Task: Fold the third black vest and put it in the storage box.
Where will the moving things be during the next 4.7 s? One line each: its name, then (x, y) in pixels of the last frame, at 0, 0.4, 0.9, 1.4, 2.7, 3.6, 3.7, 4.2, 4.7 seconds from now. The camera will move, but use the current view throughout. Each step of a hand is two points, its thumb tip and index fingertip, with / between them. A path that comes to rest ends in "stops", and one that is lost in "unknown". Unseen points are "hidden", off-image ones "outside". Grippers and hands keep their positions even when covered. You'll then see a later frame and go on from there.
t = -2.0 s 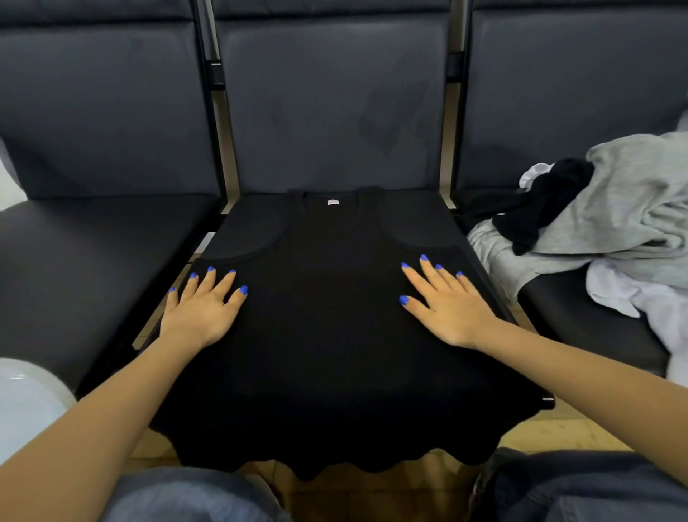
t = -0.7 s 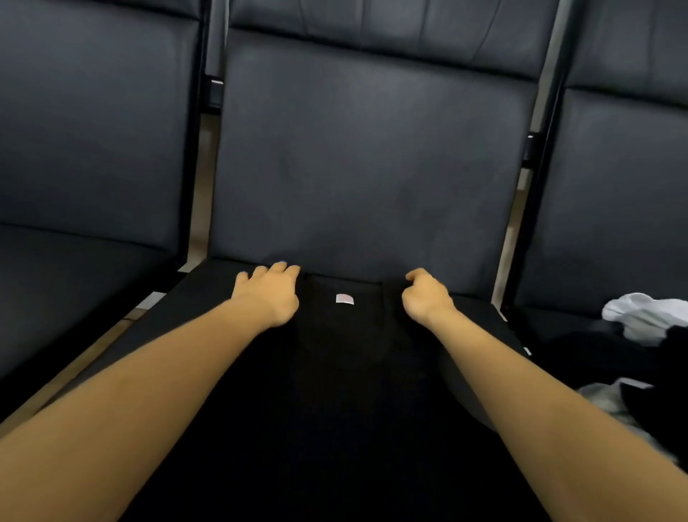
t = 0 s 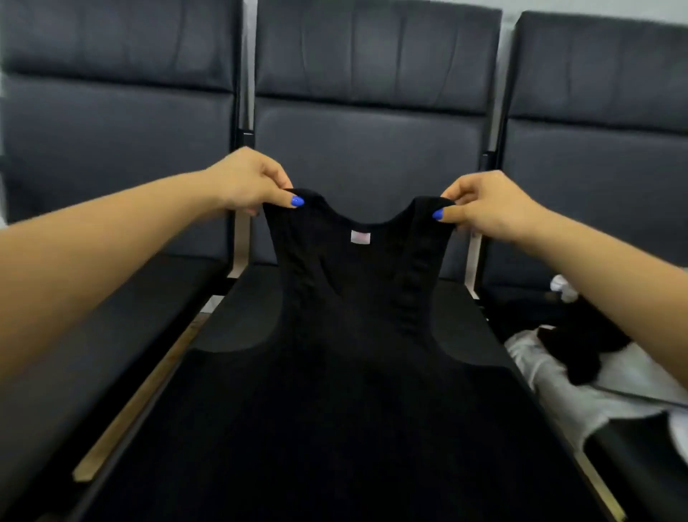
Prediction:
black vest: (349, 393) outside outside outside outside outside outside (377, 466) (368, 357)
left hand: (302, 203)/(292, 200) (252, 390)/(247, 360) unknown
right hand: (435, 216)/(441, 212) (619, 399)/(631, 392) outside outside (522, 424)/(541, 427) (603, 464)/(581, 456) (617, 481)/(602, 484) (595, 322)/(594, 318) (545, 247)/(542, 239)

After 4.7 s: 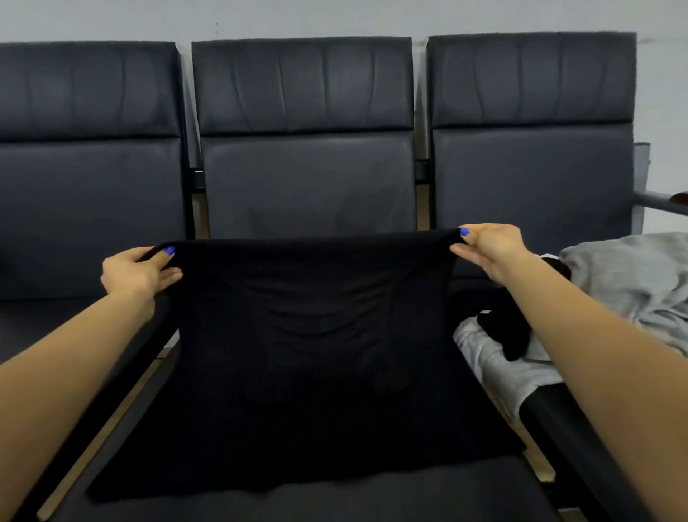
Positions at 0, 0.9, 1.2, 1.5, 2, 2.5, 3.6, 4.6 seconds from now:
black vest: (317, 361) (318, 401) (311, 407) (314, 400) (321, 404) (416, 451) (273, 465) (312, 479)
left hand: (170, 254)/(163, 252) (107, 461)/(124, 438) (93, 450)/(110, 436) (96, 421)/(123, 396) (308, 453)/(320, 417) (364, 508)/(395, 497) (219, 400)/(232, 392) (285, 430)/(304, 401)
right hand: (463, 240)/(458, 234) (517, 419)/(511, 419) (507, 405)/(504, 399) (474, 400)/(489, 407) (494, 437)/(492, 426) (591, 359)/(597, 351) (252, 488)/(235, 446) (333, 414)/(311, 390)

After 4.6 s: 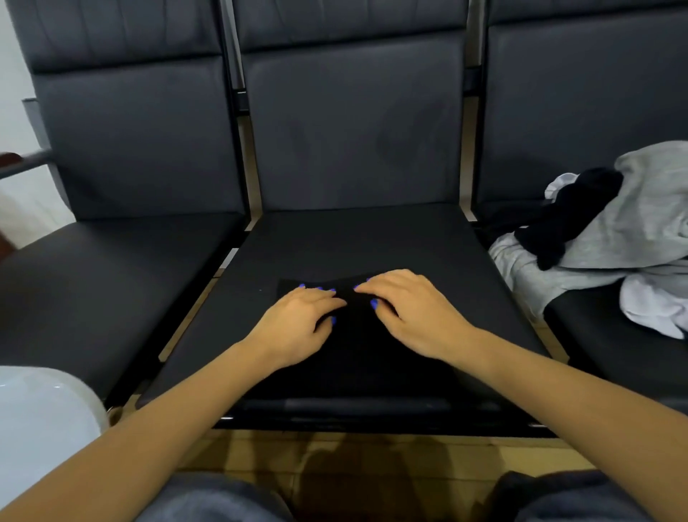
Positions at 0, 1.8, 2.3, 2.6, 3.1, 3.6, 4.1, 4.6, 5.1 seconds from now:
black vest: (355, 344) hidden hidden outside outside outside outside outside outside

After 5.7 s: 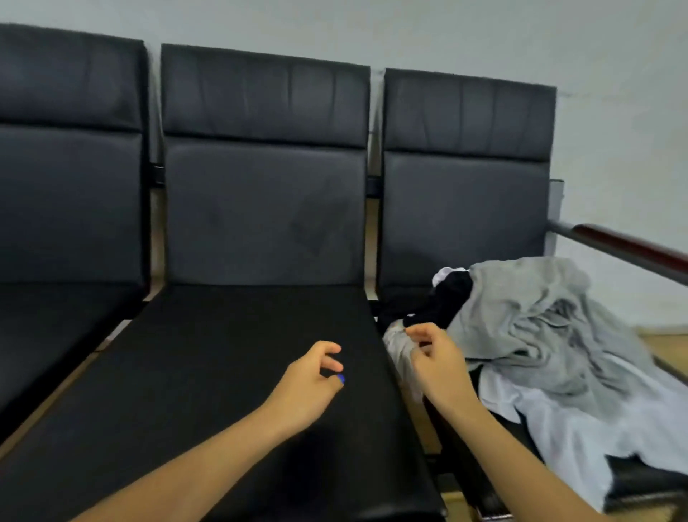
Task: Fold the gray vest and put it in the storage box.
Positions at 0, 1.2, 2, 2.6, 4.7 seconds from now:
gray vest: (521, 312) (505, 310) (468, 343) (465, 346) (203, 416)
left hand: (340, 373)/(344, 346) (355, 349)/(369, 356) (401, 360)/(416, 366) (392, 370)/(409, 383) (19, 366)/(36, 367)
right hand: (415, 351)/(403, 335) (474, 291)/(462, 320) (478, 333)/(476, 340) (529, 325)/(540, 332) (266, 430)/(279, 421)

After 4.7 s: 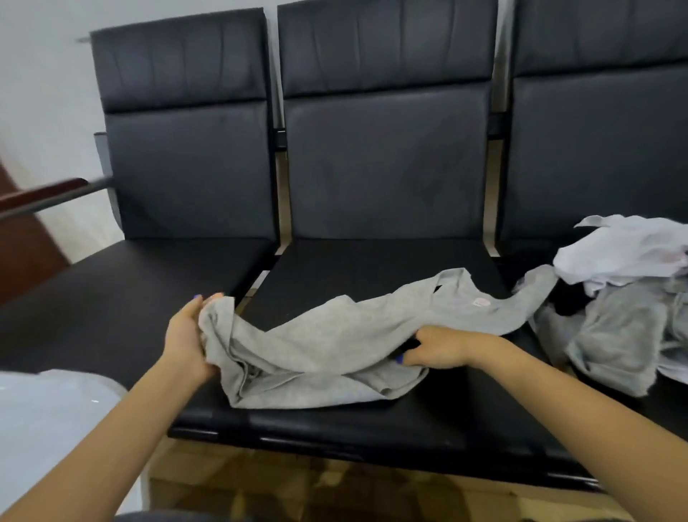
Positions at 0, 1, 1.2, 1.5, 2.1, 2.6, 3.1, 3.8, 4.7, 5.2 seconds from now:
gray vest: (344, 344) (383, 404) (393, 413) (406, 409) (423, 378) (418, 379) (417, 387) (417, 393) (409, 401) (407, 404)
left hand: (215, 291)/(225, 293) (412, 357)/(380, 379) (382, 324)/(358, 350) (412, 321)/(390, 321) (369, 272)/(376, 279) (348, 307)/(352, 303) (373, 318)/(377, 287) (391, 302)/(395, 314) (401, 334)/(400, 323) (394, 338)/(396, 338)
right hand: (396, 364)/(405, 359) (500, 324)/(524, 294) (500, 321)/(534, 282) (494, 330)/(497, 322) (478, 274)/(470, 269) (489, 277)/(485, 253) (493, 311)/(475, 295) (496, 305)/(494, 306) (494, 306)/(498, 309) (490, 308)/(494, 309)

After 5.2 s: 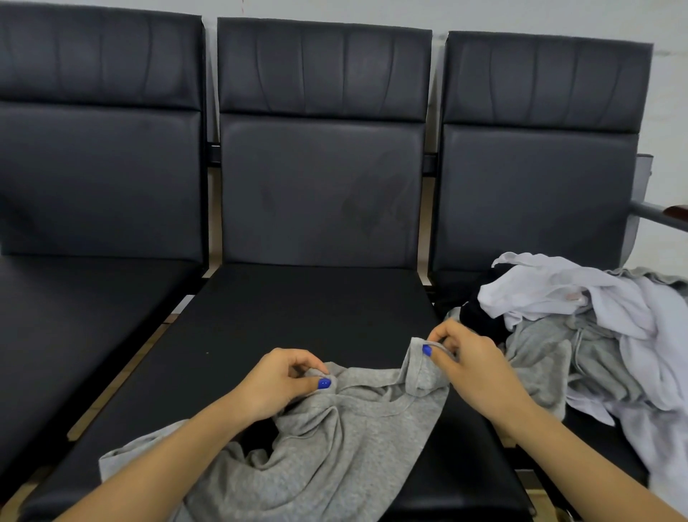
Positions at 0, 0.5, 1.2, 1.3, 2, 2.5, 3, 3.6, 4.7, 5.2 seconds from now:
gray vest: (339, 457) (340, 438) hidden hidden outside (321, 395) (304, 339) (310, 343) (332, 421) (332, 419)
left hand: (327, 380)/(329, 380) (291, 281)/(285, 291) unknown
right hand: (425, 345)/(428, 347) (484, 286)/(475, 287) unknown

